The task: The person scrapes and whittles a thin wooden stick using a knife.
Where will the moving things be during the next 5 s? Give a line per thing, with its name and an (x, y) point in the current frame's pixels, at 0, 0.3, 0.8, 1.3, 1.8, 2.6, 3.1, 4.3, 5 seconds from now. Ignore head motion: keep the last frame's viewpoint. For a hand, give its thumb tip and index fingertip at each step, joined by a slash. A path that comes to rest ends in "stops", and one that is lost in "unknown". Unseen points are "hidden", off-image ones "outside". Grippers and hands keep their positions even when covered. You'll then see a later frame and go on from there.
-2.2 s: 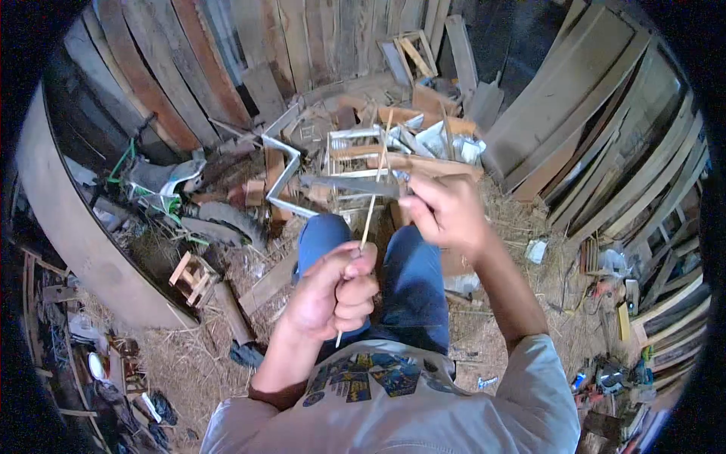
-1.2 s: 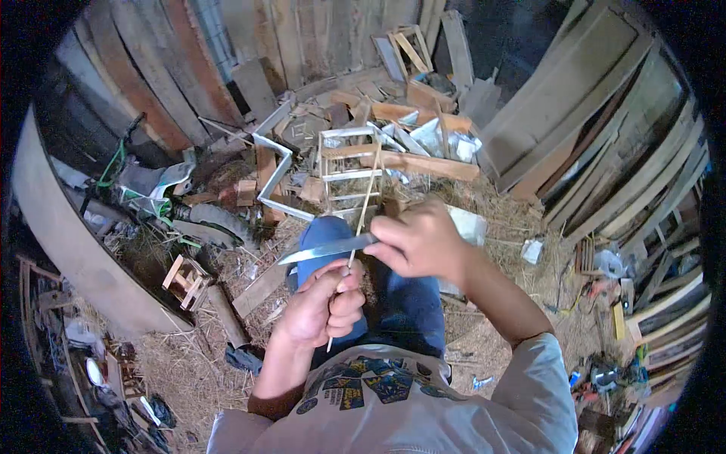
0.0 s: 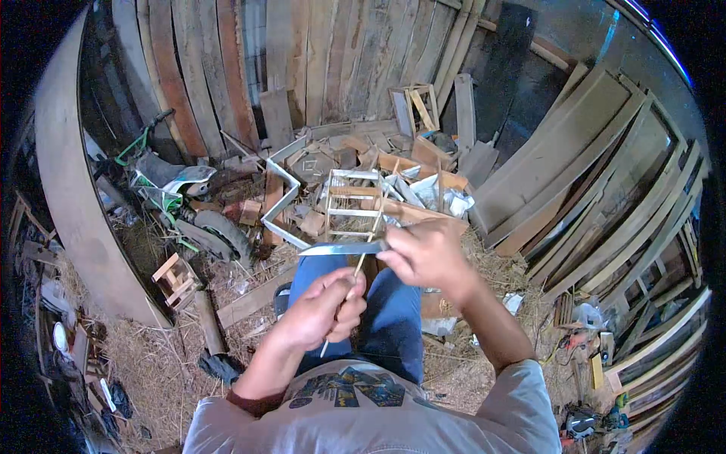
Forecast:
thin wooden stick: (358, 268) (352, 271) (350, 241) (329, 211) (317, 229) (327, 204) (343, 215) (328, 205) (307, 214)
steel knife with dark handle: (370, 247) (384, 211) (360, 234) (344, 231) (334, 236) (323, 223) (341, 204) (344, 182) (336, 191)
left hand: (355, 279)/(354, 295) (349, 282)/(347, 298) (347, 254)/(358, 273) (322, 242)/(338, 255) (302, 260)/(314, 282) (320, 231)/(329, 243) (337, 235)/(342, 252) (324, 224)/(330, 241) (303, 240)/(311, 256)
right hand: (380, 249)/(403, 244) (396, 224)/(414, 225) (379, 247)/(385, 234) (364, 243)/(366, 227) (354, 253)/(377, 245) (340, 235)/(367, 228) (361, 209)/(385, 212) (351, 198)/(376, 200) (343, 204)/(366, 205)

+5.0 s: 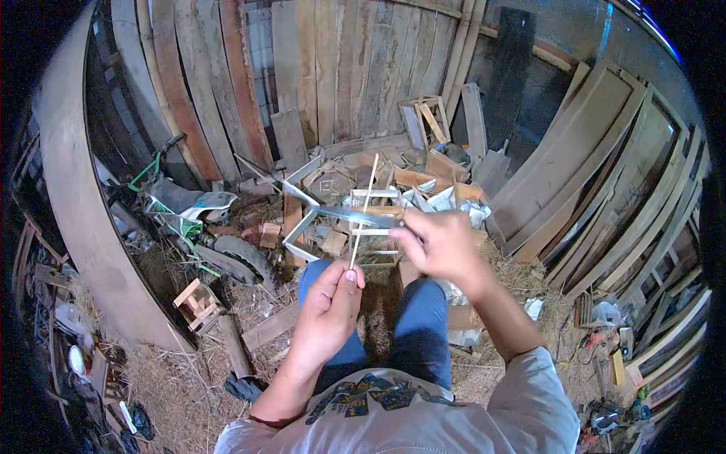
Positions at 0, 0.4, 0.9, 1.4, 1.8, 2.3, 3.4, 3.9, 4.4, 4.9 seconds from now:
thin wooden stick: (356, 247) (382, 254) (380, 250) (401, 253) (396, 255) (394, 260) (393, 276) (397, 264) (395, 263) (383, 266)
steel knife with dark handle: (381, 222) (386, 256) (481, 189) (409, 238) (420, 224) (453, 197) (419, 244) (408, 251) (402, 253) (405, 241)
left hand: (354, 273)/(363, 288) (377, 280)/(384, 297) (377, 277)/(384, 289) (399, 281)/(404, 291) (394, 281)/(400, 292) (388, 290)/(395, 299) (390, 293)/(394, 303) (396, 288)/(401, 297) (392, 281)/(397, 289) (380, 284)/(385, 295)
right hand: (390, 235)/(410, 234) (399, 263)/(426, 255) (477, 190)/(485, 200) (425, 244)/(448, 241) (430, 240)/(454, 238) (455, 205)/(464, 212) (426, 245)/(448, 245) (418, 264)/(440, 257) (415, 261)/(439, 257) (409, 246)/(429, 245)

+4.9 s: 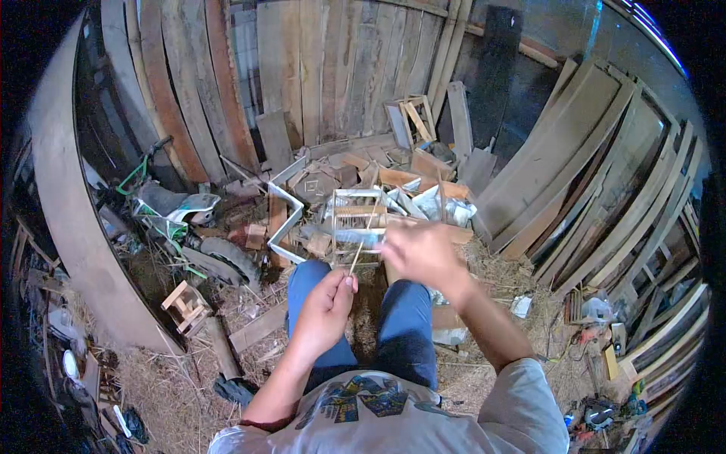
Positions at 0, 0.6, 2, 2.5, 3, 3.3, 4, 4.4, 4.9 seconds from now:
thin wooden stick: (354, 264) (340, 258) (384, 258) (392, 260) (383, 263) (382, 263) (376, 276) (360, 289) (354, 266)
steel knife with dark handle: (377, 239) (401, 199) (391, 260) (384, 271) (370, 278) (372, 278) (381, 254) (385, 230) (371, 213)
left hand: (351, 282)/(356, 294) (339, 281)/(346, 290) (373, 296)/(379, 289) (374, 299)/(379, 291) (369, 298)/(375, 285) (371, 298)/(378, 298) (378, 283)/(388, 298) (367, 278)/(375, 292) (357, 257)/(363, 269)
right hand: (381, 245)/(402, 243) (405, 215)/(417, 224) (407, 268)/(420, 249) (404, 273)/(423, 252) (391, 278)/(408, 257) (394, 279)/(412, 262) (395, 269)/(415, 259) (396, 240)/(410, 235) (383, 227)/(401, 222)

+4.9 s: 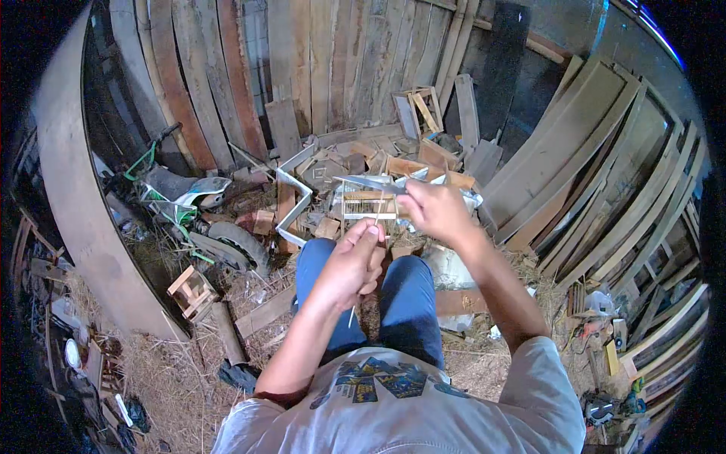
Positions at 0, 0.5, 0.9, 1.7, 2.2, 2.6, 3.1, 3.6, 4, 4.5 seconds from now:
thin wooden stick: (373, 236) (361, 224) (359, 209) (376, 213) (374, 205) (358, 187) (362, 180) (370, 188) (377, 195) (363, 188)
steel knife with dark handle: (388, 188) (401, 176) (426, 166) (382, 190) (383, 183) (377, 173) (375, 163) (383, 172) (394, 174) (420, 140)
left hand: (377, 228)/(383, 239) (361, 225)/(366, 237) (357, 208)/(364, 222) (374, 206)/(378, 225) (370, 208)/(375, 221) (354, 192)/(364, 202) (361, 189)/(369, 200) (368, 197)/(373, 206) (376, 205)/(381, 216) (361, 197)/(365, 209)
right hand: (400, 202)/(416, 198) (408, 178)/(420, 177) (422, 171)/(423, 181) (399, 196)/(418, 193) (395, 187)/(412, 184) (384, 174)/(401, 177) (383, 157)/(400, 160) (390, 177)/(404, 176) (396, 176)/(414, 174) (424, 144)/(416, 162)

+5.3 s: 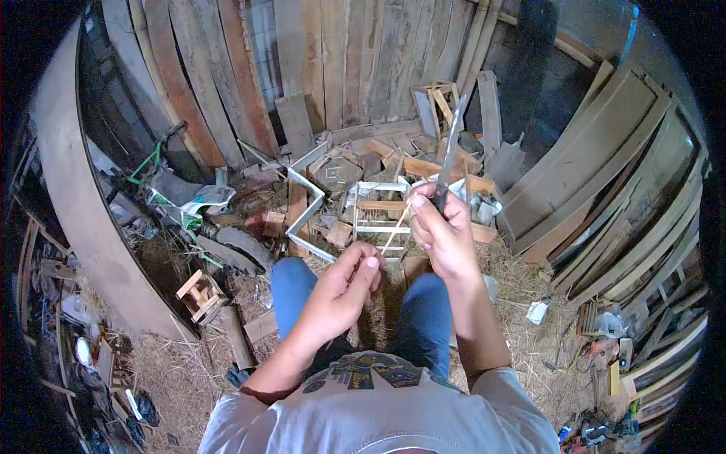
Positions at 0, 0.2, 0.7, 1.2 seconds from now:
steel knife with dark handle: (446, 173) (443, 177) (442, 178) (407, 204)
right hand: (416, 198)/(413, 198) (415, 205)/(409, 205) (414, 203)/(406, 205) (415, 221)/(413, 226)

